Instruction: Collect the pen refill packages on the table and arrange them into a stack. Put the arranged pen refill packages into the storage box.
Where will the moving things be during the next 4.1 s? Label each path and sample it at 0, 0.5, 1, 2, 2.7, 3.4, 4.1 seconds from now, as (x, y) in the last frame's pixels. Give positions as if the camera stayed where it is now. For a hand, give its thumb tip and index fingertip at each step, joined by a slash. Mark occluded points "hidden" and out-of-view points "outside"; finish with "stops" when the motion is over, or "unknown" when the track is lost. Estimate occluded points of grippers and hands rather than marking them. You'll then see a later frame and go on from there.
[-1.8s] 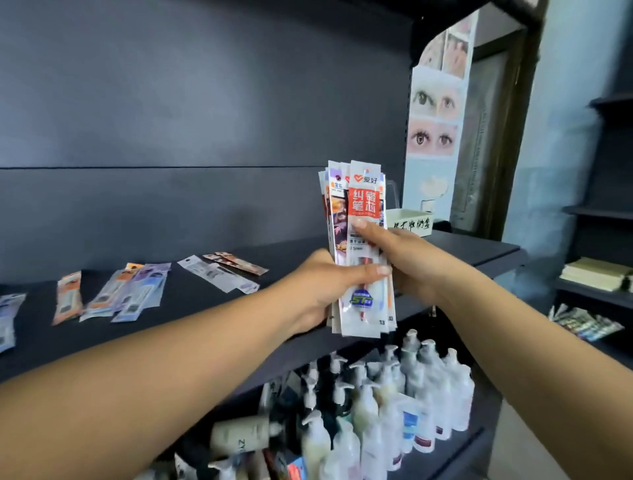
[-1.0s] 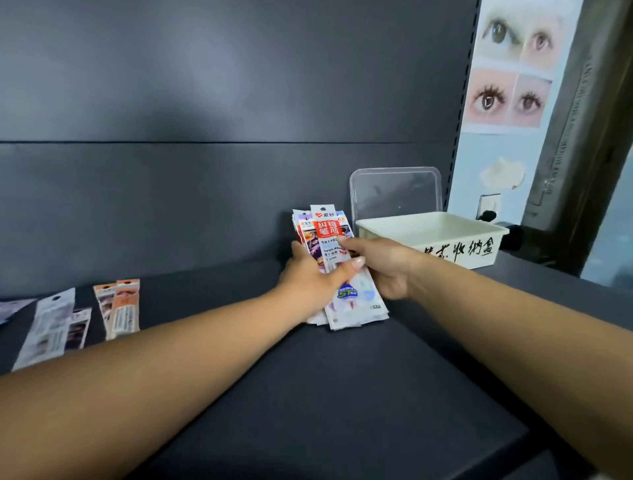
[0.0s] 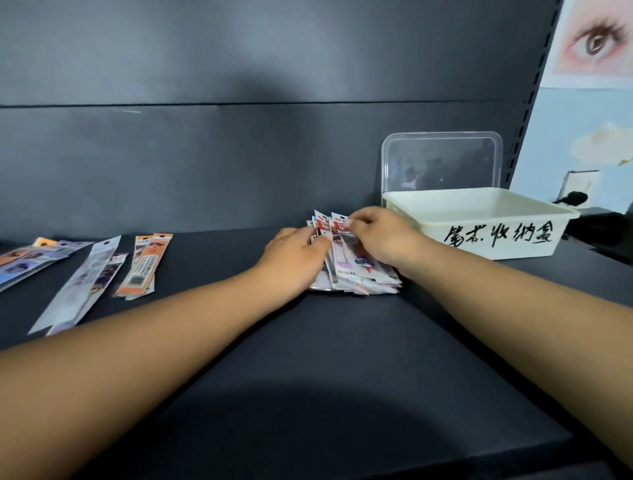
stack of pen refill packages: (348, 257) (265, 258) hidden hidden hidden hidden hidden
left hand: (324, 231)/(325, 249) outside outside outside outside outside outside
right hand: (346, 214)/(337, 221) (26, 254)/(104, 258) outside outside outside outside outside

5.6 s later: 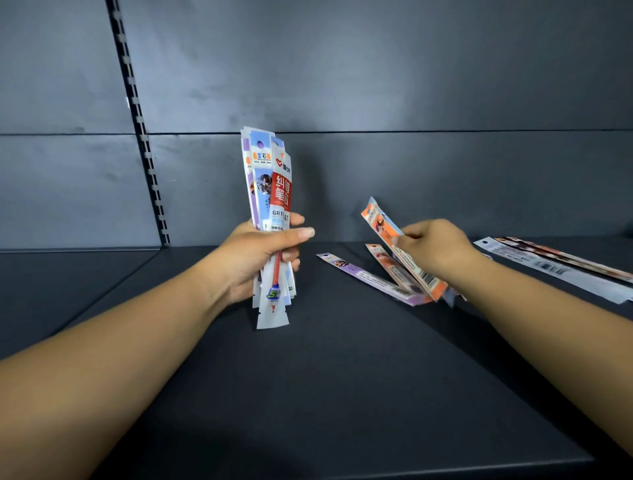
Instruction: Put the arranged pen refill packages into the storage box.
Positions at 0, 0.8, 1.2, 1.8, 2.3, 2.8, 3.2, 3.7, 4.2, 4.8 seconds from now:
bundle of pen refill packages: (270, 226) (283, 230) (278, 218) (265, 179) (295, 215) (273, 210) (278, 208) (268, 213) (285, 203) (265, 173)
orange pen refill package: (402, 248) (336, 245) (316, 243) hidden hidden hidden hidden hidden hidden hidden
blue pen refill package: (411, 249) (354, 246) (368, 236) (308, 243) (316, 215) hidden hidden hidden hidden hidden
blue pen refill package: hidden hidden hidden hidden (400, 268) (378, 221) (371, 227) (353, 225) (351, 251) hidden
orange pen refill package: (394, 269) hidden hidden hidden (417, 284) (353, 211) (328, 220) (320, 227) (328, 261) hidden
left hand: (313, 233)/(304, 222) (324, 207)/(326, 203) (320, 196)/(320, 199) (312, 193)/(301, 168) (330, 226)/(335, 220) (327, 203)/(312, 215) (338, 218)/(343, 200) (323, 204)/(327, 205) (339, 201)/(335, 209) (322, 206)/(301, 177)
right hand: (398, 232)/(390, 242) (321, 230)/(325, 243) (343, 212)/(329, 233) (349, 233)/(347, 240) (384, 266)/(419, 279) (348, 227)/(352, 234) (339, 229)/(324, 243) (329, 234)/(335, 253) (327, 217)/(333, 254) (363, 267)/(377, 269)

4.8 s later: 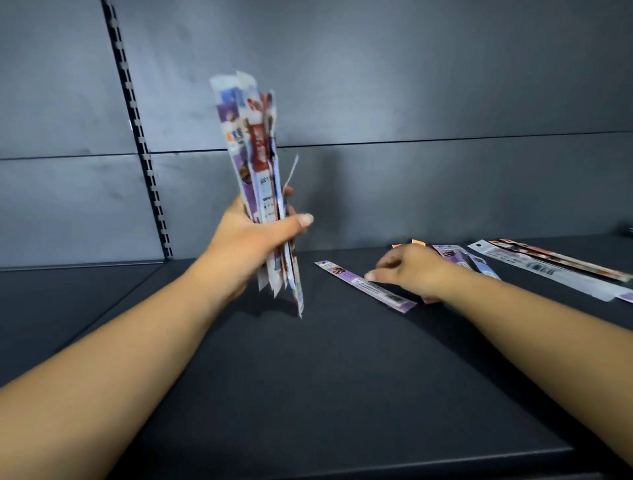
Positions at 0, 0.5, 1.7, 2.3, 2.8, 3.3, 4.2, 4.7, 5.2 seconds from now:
bundle of pen refill packages: (260, 188) (263, 225) (296, 229) (281, 227) (270, 225) (264, 219) (267, 199) (281, 224) (269, 215)
purple pen refill package: (366, 286) (348, 242) hidden hidden hidden hidden hidden hidden hidden
orange pen refill package: hidden hidden (420, 273) (424, 237) (371, 225) (359, 209) (307, 268) hidden hidden
orange pen refill package: hidden hidden hidden (417, 247) (351, 232) (310, 245) hidden hidden hidden
blue pen refill package: hidden hidden hidden hidden hidden hidden (402, 277) (404, 275) (331, 225)
left hand: (315, 217)/(294, 190) (307, 218)/(297, 226) (335, 248)/(325, 230) (320, 236)/(311, 223) (317, 221)/(312, 221) (316, 216)/(329, 211) (315, 219)/(300, 194) (326, 247)/(318, 225) (334, 216)/(320, 216)
right hand: (358, 273)/(373, 275) (346, 253)/(365, 258) (404, 255)/(441, 262) (411, 240)/(413, 241) (348, 221)/(340, 222) (335, 217)/(324, 230) (374, 256)/(386, 253) (393, 280)/(412, 284) (322, 228)/(331, 235)

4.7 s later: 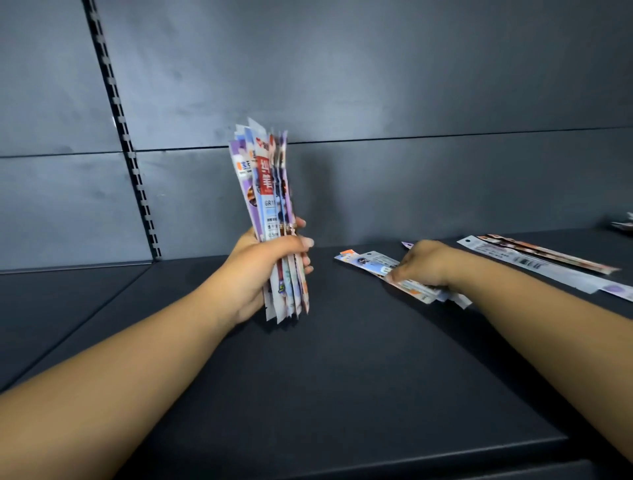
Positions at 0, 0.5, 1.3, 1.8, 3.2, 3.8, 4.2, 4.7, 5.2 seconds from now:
bundle of pen refill packages: (272, 223) (260, 214) (229, 206) (221, 205) (255, 223) (302, 232) (274, 219) (266, 221) (268, 211)
blue pen refill package: (396, 272) (323, 223) (269, 211) (273, 220) hidden hidden hidden hidden hidden
black and white pen refill package: hidden hidden hidden hidden (412, 242) (338, 232) (299, 221) hidden hidden
orange pen refill package: (384, 276) (384, 276) (384, 276) (384, 276) (384, 276) (384, 276) (384, 276) (362, 234) (311, 227)
left hand: (318, 245)/(309, 223) (325, 214)/(312, 214) (278, 181)/(274, 190) (259, 180)/(257, 182) (298, 228)/(290, 223) (343, 258)/(363, 231) (323, 252)/(308, 219) (317, 235)/(300, 222) (322, 209)/(341, 215)
right hand: (385, 277)/(404, 280) (314, 226)/(322, 234) (310, 243)/(287, 210) (301, 280)/(287, 222) (399, 211)/(394, 221) (336, 211)/(324, 223) (370, 259)/(380, 262) (358, 236)/(364, 240) (307, 240)/(299, 220)

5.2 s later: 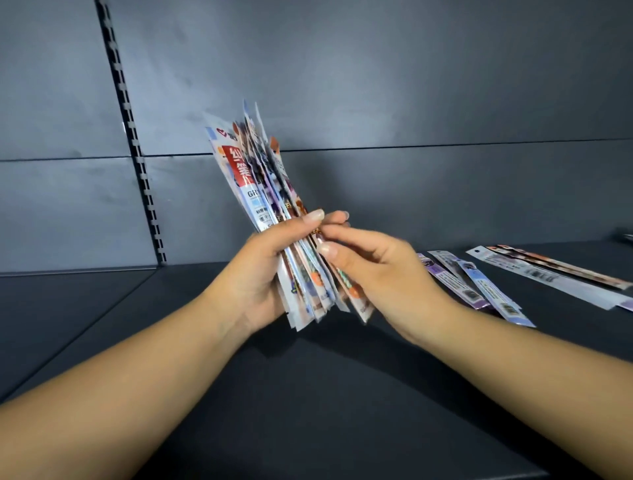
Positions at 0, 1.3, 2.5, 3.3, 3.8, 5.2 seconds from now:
bundle of pen refill packages: (277, 220) (360, 222) (419, 212) (435, 211) (473, 221) (504, 213)
orange pen refill package: (321, 238) (389, 246) hidden hidden hidden hidden
purple pen refill package: (453, 281) (461, 269) (508, 225) hidden hidden hidden
white pen refill package: (460, 273) (461, 260) (490, 200) (495, 251) (525, 268) hidden
blue pen refill package: (496, 293) (497, 268) (550, 234) (564, 231) (536, 215) (597, 219)
left hand: (332, 219)/(351, 226) (399, 231)/(393, 214) (464, 203)/(457, 204) (474, 211)/(470, 210) (521, 235)/(506, 217) (566, 263)/(535, 228)
right hand: (316, 250)/(308, 229) (453, 270)/(469, 258) (475, 206)/(464, 222) (493, 186)/(479, 220) (500, 179)/(454, 194) (510, 190)/(488, 182)

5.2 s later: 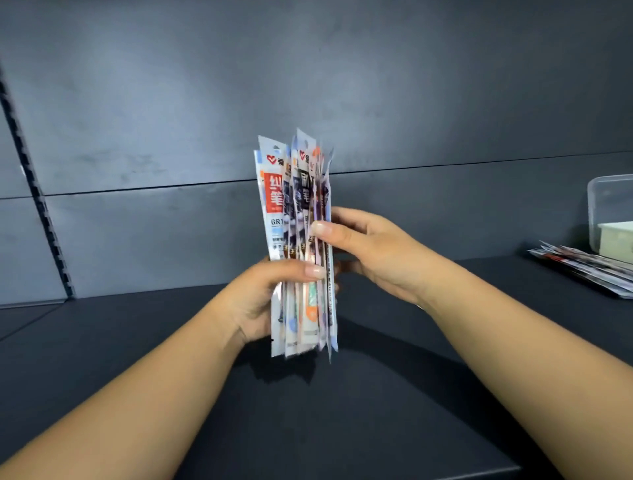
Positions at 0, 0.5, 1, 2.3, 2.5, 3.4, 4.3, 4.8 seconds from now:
bundle of pen refill packages: (299, 247) (330, 269) (340, 259) (339, 258) (340, 259) (306, 251) (275, 234) (274, 229)
orange pen refill package: (445, 282) (445, 282) (445, 282) (445, 282) (445, 282) (445, 264) (349, 212) (345, 205)
orange pen refill package: hidden hidden hidden hidden hidden (438, 268) (318, 211) (308, 221)
left hand: (327, 296)/(342, 259) (362, 317)/(362, 268) (380, 299)/(372, 260) (374, 296)/(373, 265) (368, 296)/(363, 275) (341, 280)/(336, 266) (335, 252)/(333, 230) (332, 250)/(328, 231)
right hand: (307, 226)/(292, 218) (298, 261)/(294, 234) (310, 250)/(309, 231) (300, 257)/(301, 243) (354, 227)/(343, 232) (433, 272)/(453, 269) (327, 215)/(318, 229) (323, 215)/(312, 223)

